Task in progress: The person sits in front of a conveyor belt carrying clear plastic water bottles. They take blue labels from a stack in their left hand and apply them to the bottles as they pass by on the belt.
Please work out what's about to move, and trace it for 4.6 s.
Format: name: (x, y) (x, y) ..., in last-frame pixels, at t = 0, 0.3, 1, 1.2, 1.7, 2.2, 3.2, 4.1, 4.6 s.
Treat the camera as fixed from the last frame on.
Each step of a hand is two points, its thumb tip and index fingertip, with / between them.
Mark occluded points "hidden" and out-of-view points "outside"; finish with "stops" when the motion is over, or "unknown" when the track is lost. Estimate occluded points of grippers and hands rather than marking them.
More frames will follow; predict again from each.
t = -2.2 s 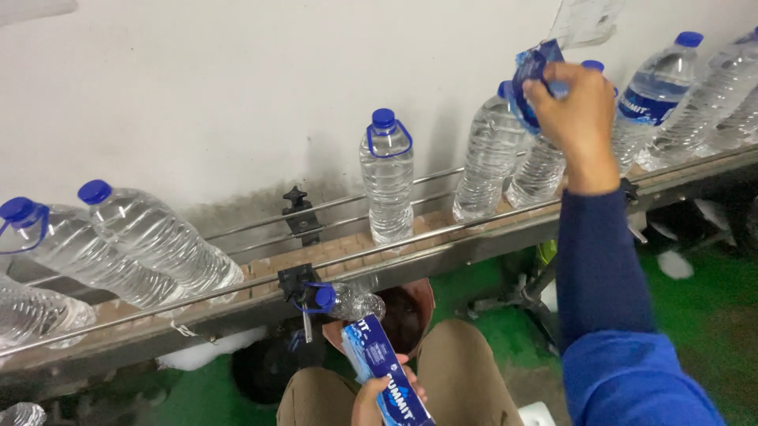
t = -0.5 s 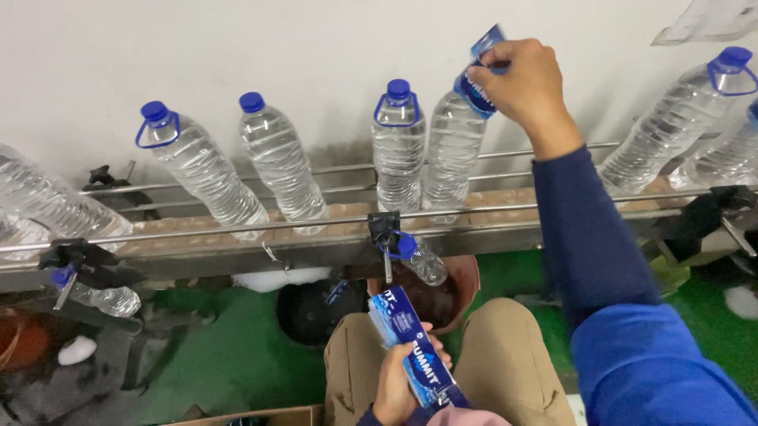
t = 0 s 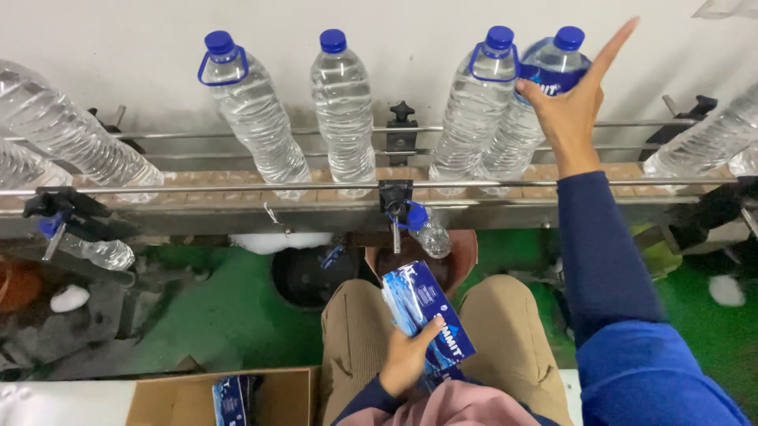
stack of blue labels: (428, 319) (418, 311) (419, 319) (429, 320) (426, 311) (384, 305) (391, 311) (345, 311) (371, 321)
blue sleeve label: (552, 75) (571, 97) (662, 114) (662, 114) (662, 114) hidden hidden hidden hidden
blue sleeve label: hidden hidden (511, 73) (490, 48) (555, 90) (598, 98) (598, 98) hidden hidden
blue sleeve label: hidden hidden hidden hidden hidden (385, 290) (411, 62) (723, 95) (723, 95)
blue sleeve label: hidden hidden hidden hidden hidden hidden hidden (320, 264) (323, 56)
left hand: (439, 320)/(434, 310) (438, 313)/(429, 300) (419, 315)/(438, 300) (433, 316)/(446, 304) (437, 312)/(433, 302) (410, 299)/(397, 281) (398, 308)/(390, 310) (348, 306)/(372, 310) (381, 313)/(390, 304)
right hand: (519, 71)/(637, 27) (535, 117)/(647, 75) (509, 63)/(517, 80) (474, 47)/(492, 15) (526, 97)/(632, 66) (400, 321)/(395, 266) (395, 87)/outside (364, 232)/(356, 235) (322, 58)/outside

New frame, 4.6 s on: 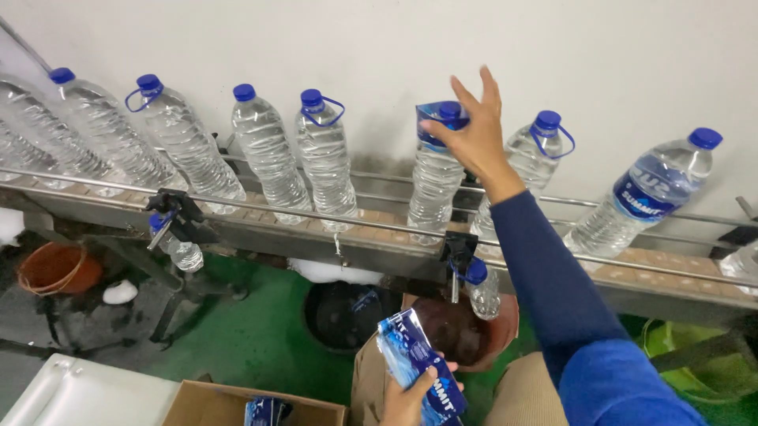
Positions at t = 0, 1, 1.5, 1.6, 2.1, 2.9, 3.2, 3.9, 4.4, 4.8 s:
stack of blue labels: (420, 367) (427, 362) (397, 351) (417, 360) (434, 369) (440, 371) (434, 370) (437, 366) (443, 369) (425, 337)
blue sleeve label: (441, 125) (558, 182) (638, 188) (638, 188) (638, 188) (638, 188) (638, 188) (638, 188) (638, 188) hidden
blue sleeve label: hidden hidden (503, 323) (494, 264) (501, 125) (598, 160) (639, 156) (735, 145) outside outside
left hand: (434, 360)/(440, 354) (449, 358)/(426, 349) (426, 352)/(430, 359) (402, 344)/(432, 333) (446, 369)/(450, 362) (460, 369)/(433, 353) (459, 370)/(439, 363) (459, 367)/(426, 360) (469, 370)/(427, 365) (461, 342)/(434, 336)
right hand: (425, 124)/(452, 81) (520, 201)/(617, 166) (461, 315)/(463, 319) (450, 244)/(450, 247) (467, 122)/(486, 87) (544, 171)/(647, 146) (591, 164)/(726, 133) (670, 156)/outside (691, 203)/outside (496, 355)/(501, 340)

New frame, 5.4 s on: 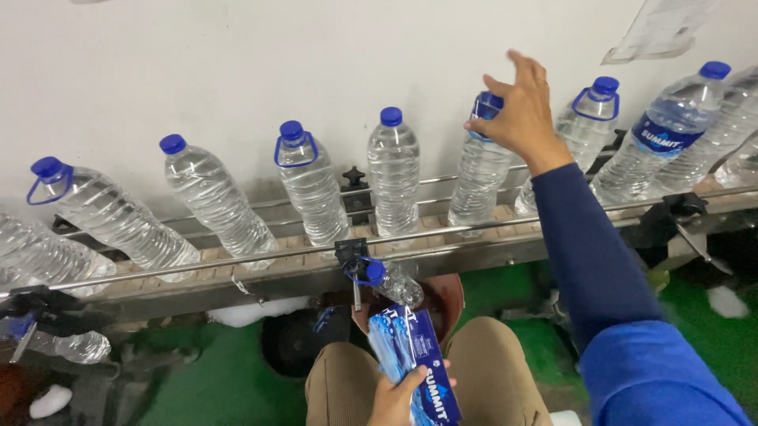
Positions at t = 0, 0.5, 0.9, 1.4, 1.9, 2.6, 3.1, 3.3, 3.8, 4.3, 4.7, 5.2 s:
stack of blue labels: (413, 364) (401, 359) (367, 347) (429, 358) (418, 356) (368, 345) (414, 352) (426, 358) (420, 354) (422, 356) (400, 344) (425, 356)
blue sleeve label: (487, 116) (531, 144) (745, 99) (745, 99) (745, 99) (745, 99) (745, 99) (745, 99) hidden hidden hidden hidden
blue sleeve label: hidden hidden (427, 340) (586, 79) (608, 109) (666, 114) (666, 114) (666, 114) (666, 114) (666, 114) hidden hidden
blue sleeve label: hidden hidden hidden hidden hidden (416, 338) (516, 171) (582, 87) (602, 105) (633, 113) (706, 106) (706, 106)
blue sleeve label: hidden hidden hidden hidden hidden hidden hidden hidden hidden hidden (441, 337) (610, 100)
left hand: (427, 363)/(432, 355) (422, 355)/(397, 347) (414, 356)/(390, 342) (436, 363)/(450, 346) (437, 353)/(412, 350) (414, 351)/(384, 338) (410, 339)/(429, 330) (432, 356)/(445, 343) (435, 354)/(416, 348) (439, 359)/(417, 347) (440, 345)/(405, 324) (429, 357)/(446, 345)
right hand: (466, 125)/(485, 80) (503, 162)/(590, 117) (414, 354)/(412, 339) (551, 96)/(572, 93) (568, 123)/(675, 75) (445, 363)/(418, 344) (519, 171)/(520, 189) (561, 82)/(585, 69) (569, 118)/(681, 75) (594, 137)/(702, 85) (481, 302)/(476, 251) (592, 109)/(594, 107)

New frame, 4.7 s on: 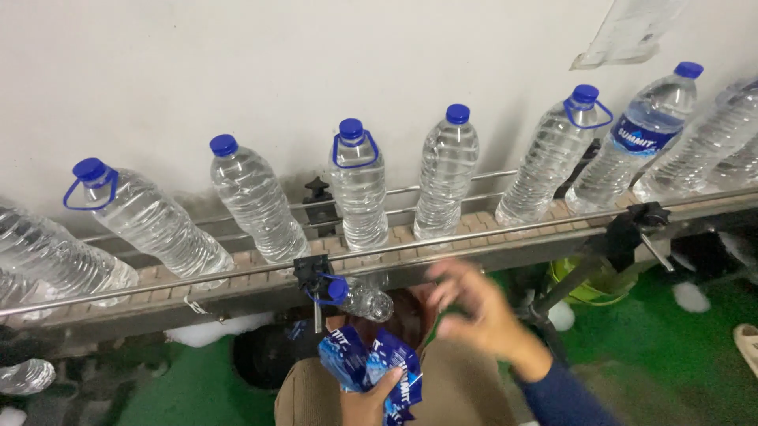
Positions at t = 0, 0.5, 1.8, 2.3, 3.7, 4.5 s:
stack of blue labels: (361, 367) (385, 381) (354, 370) (391, 384) (374, 371) (355, 389)
blue sleeve label: (398, 364) (550, 133) (621, 157) (621, 157) hidden hidden
blue sleeve label: hidden hidden (352, 403) (485, 128) (665, 158) (665, 158)
blue sleeve label: hidden hidden hidden hidden (402, 371) (350, 242)
left hand: (401, 367)/(369, 344) (389, 382)/(409, 367) (385, 373)/(368, 354) (405, 394)/(417, 382) (401, 368)/(371, 356) (349, 382)/(366, 360)
right hand: (439, 328)/(436, 271) (552, 122)/(553, 121) (436, 356)/(432, 362) (477, 120)/(510, 76) (486, 237)/(527, 180) (382, 234)/(380, 248)

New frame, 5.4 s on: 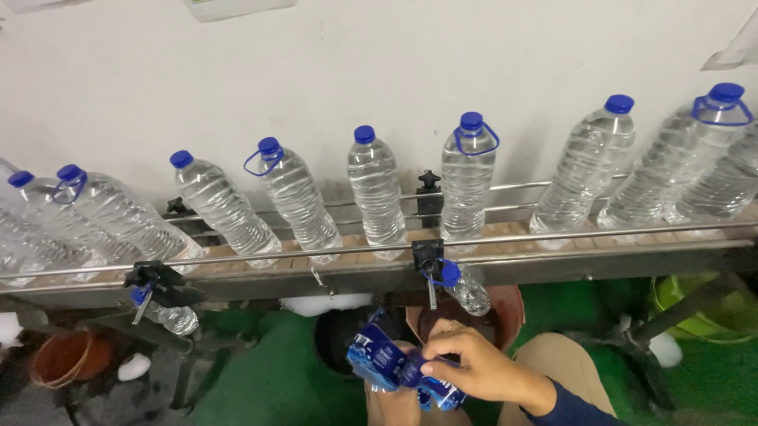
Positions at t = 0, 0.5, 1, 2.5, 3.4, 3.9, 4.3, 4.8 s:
stack of blue labels: (385, 362) (431, 376) (436, 371) (482, 363) (438, 340) (504, 358) (487, 356) (444, 340)
blue sleeve label: (420, 368) (424, 121) (467, 146) outside stops
blue sleeve label: hidden hidden hidden (560, 115) outside stops
blue sleeve label: hidden hidden hidden hidden (540, 315) (659, 90) (682, 105) outside
left hand: (419, 359)/(415, 351) (432, 373)/(449, 356) (450, 364)/(428, 353) (491, 366)/(503, 356) (478, 339)/(451, 321) (509, 354)/(522, 347) (501, 350)/(472, 341) (483, 335)/(455, 317)
right hand: (421, 365)/(432, 377) (412, 117)/(418, 120) (451, 165)/(515, 96) (528, 145)/(527, 109) (500, 342)/(500, 301) (617, 99)/(640, 92) (631, 126)/(742, 72) (541, 283)/(548, 248)

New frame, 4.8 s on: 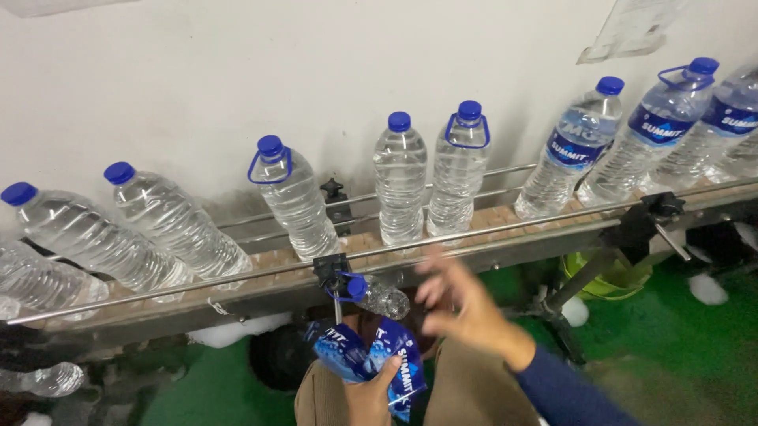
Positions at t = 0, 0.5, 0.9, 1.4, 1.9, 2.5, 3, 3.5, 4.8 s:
stack of blue labels: (358, 361) (395, 374) (393, 366) (373, 369) (372, 377) (381, 380) (339, 368) (407, 376) (383, 378)
blue sleeve label: (398, 359) (468, 135) (474, 123) (515, 161) (515, 161) (515, 161) (515, 161) (515, 161) hidden
blue sleeve label: hidden hidden hidden hidden (389, 211) (433, 140) (486, 165) stops
blue sleeve label: hidden hidden hidden hidden hidden hidden (370, 369) (497, 99) (584, 142)
left hand: (395, 349)/(369, 332) (393, 366)/(412, 351) (405, 363)/(400, 357) (398, 361)/(371, 346) (363, 368)/(384, 347) (395, 372)/(382, 357) (377, 361)/(354, 348) (410, 379)/(428, 364) (376, 372)/(396, 348)
right hand: (433, 298)/(440, 259) (465, 125)/(473, 130) (468, 128)/(526, 61) (463, 211)/(529, 163) (394, 204)/(394, 208) (416, 162)/(484, 98) (388, 375)/(385, 347) (484, 97)/(494, 89) (401, 220)/(413, 223)

